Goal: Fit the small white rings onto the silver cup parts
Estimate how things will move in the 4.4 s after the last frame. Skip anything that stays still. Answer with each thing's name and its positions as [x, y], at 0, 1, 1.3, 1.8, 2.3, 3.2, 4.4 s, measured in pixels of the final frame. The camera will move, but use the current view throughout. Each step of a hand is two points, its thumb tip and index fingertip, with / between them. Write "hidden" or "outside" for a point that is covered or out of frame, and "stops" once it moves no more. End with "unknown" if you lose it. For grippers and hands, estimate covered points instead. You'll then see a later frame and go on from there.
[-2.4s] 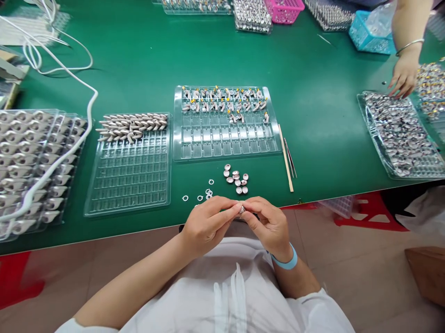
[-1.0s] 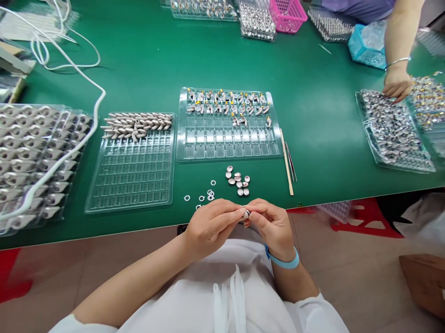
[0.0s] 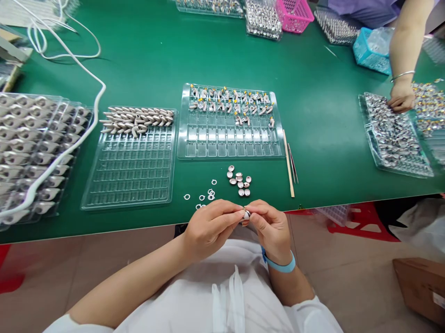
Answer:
right hand: [252, 216]/[248, 210] [246, 223]/[246, 214] [246, 223]/[245, 216] [246, 223]/[244, 220] [245, 218]/[242, 210] [245, 218]/[237, 205] [242, 219]/[234, 210]

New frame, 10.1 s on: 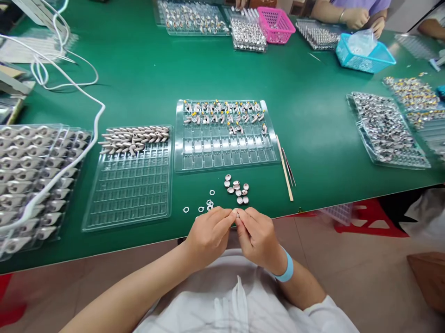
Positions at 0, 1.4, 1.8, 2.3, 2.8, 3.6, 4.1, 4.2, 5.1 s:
silver earbud-shaped assembly: [236, 216] [129, 151] [137, 143] hidden hidden hidden hidden hidden hidden
silver part with yellow tab: [232, 130] [232, 130] [232, 130] [232, 130] [232, 130] [241, 206] [240, 215] [240, 216] [244, 220]
left hand: [227, 221]/[240, 218] [133, 153]/[137, 148] [141, 146]/[143, 153] [153, 147]/[147, 153] [224, 126]/[230, 122] [232, 203]/[233, 204] [240, 228]/[241, 215] [241, 226]/[241, 219] [235, 221]/[242, 218]
right hand: [239, 222]/[231, 217] [253, 199]/[247, 189] [253, 202]/[247, 193] [254, 202]/[246, 193] [255, 201]/[246, 194] [250, 214]/[246, 197] [246, 220]/[247, 215] [245, 222]/[246, 217] [246, 221]/[244, 222]

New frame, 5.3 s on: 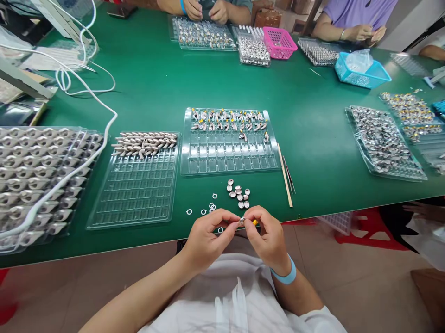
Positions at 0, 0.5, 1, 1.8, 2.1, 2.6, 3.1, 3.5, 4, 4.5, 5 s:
silver part with yellow tab: [245, 222] [243, 223] [243, 226] [244, 236] [248, 228] [254, 225] [246, 225] [250, 221] [246, 219] [246, 218] [242, 217]
small round silver cup: [232, 194] [232, 194] [232, 194] [232, 194] [232, 194] [235, 196] [237, 213] [238, 217] stops
left hand: [236, 224]/[239, 223] [234, 223]/[238, 227] [235, 225]/[238, 232] [217, 210]/[220, 213] [213, 199]/[221, 197] [233, 199]/[235, 202] [236, 216]/[238, 211] [236, 220]/[241, 215] [235, 221]/[246, 215] [236, 222]/[248, 215] [236, 219]/[241, 213]
right hand: [248, 222]/[245, 225] [246, 222]/[244, 226] [245, 223]/[244, 230] [243, 232]/[244, 240] [248, 225]/[248, 232] [256, 222]/[255, 228] [248, 230]/[246, 230] [251, 222]/[250, 227] [246, 219]/[247, 226] [246, 219]/[248, 224] [242, 220]/[241, 218]

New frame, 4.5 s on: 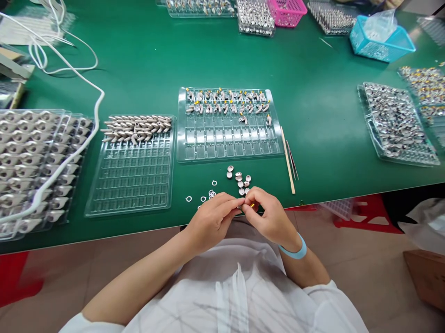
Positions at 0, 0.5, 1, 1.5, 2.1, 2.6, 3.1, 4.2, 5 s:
small round silver cup: [241, 206] [238, 205] [240, 207] [241, 209] [242, 210] [241, 217] [242, 208] [243, 208] [250, 204]
left hand: [236, 209]/[248, 202] [236, 206]/[241, 199] [242, 207]/[241, 204] [241, 208]/[239, 207] [239, 210]/[237, 209] [242, 212]/[242, 213] [246, 212]/[246, 203] [241, 209]/[250, 205] [247, 208]/[249, 200]
right hand: [246, 206]/[248, 211] [242, 207]/[241, 205] [246, 208]/[243, 201] [245, 210]/[242, 204] [246, 213]/[243, 205] [250, 213]/[246, 205] [248, 210]/[246, 206] [250, 213]/[247, 210] [255, 207]/[253, 209]

